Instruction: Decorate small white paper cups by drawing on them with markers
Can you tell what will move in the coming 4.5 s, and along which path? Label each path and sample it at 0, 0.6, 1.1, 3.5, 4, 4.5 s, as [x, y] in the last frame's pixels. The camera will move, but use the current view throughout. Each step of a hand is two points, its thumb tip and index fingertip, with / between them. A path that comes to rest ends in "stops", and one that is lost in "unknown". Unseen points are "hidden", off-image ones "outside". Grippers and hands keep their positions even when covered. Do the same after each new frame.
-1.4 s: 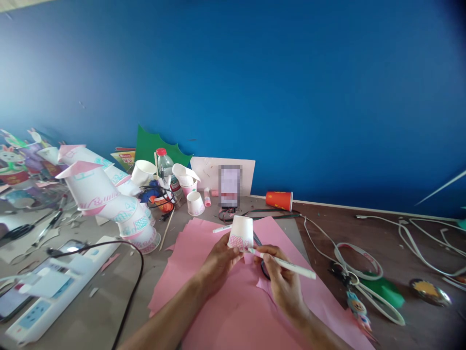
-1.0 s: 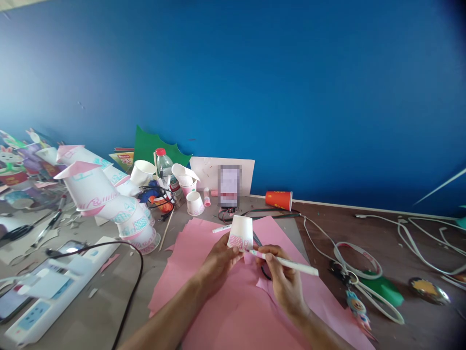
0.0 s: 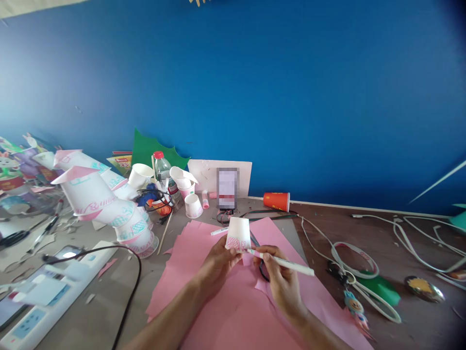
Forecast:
white marker with pink tip: [280, 262] [283, 259] [281, 259] [272, 266] [273, 267] [276, 270]
right hand: [266, 252]/[258, 253] [268, 249]/[260, 251] [267, 249]/[259, 251] [260, 252]/[252, 244] [261, 253]/[254, 241] [265, 259]/[258, 245]

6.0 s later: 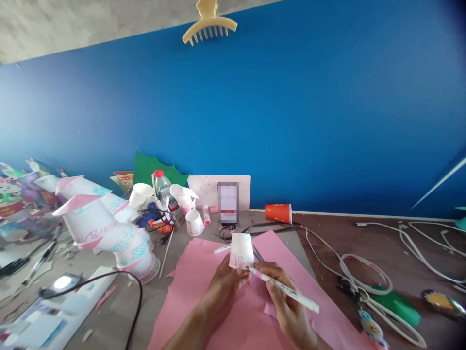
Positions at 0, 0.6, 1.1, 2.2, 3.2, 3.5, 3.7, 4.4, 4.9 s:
white marker with pink tip: [283, 289] [283, 290] [282, 290] [283, 287] [284, 283] [288, 278] [286, 281] [289, 276] [287, 275]
right hand: [270, 279]/[259, 274] [269, 281]/[260, 276] [269, 281]/[259, 277] [267, 277]/[258, 274] [272, 273]/[260, 271] [275, 267]/[265, 267] [275, 271]/[265, 272] [276, 266]/[266, 268] [275, 264]/[266, 267]

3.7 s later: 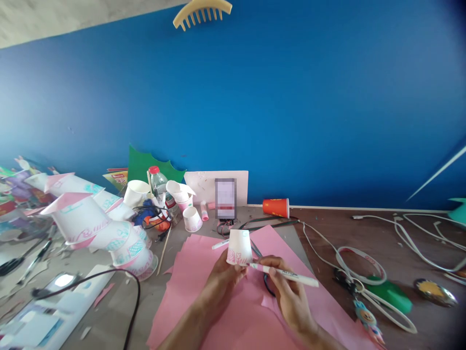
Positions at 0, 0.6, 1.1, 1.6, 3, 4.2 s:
left hand: [245, 265]/[246, 250] [243, 264]/[245, 248] [241, 265]/[244, 247] [238, 263]/[244, 247] [243, 263]/[243, 241] [244, 264]/[243, 241]

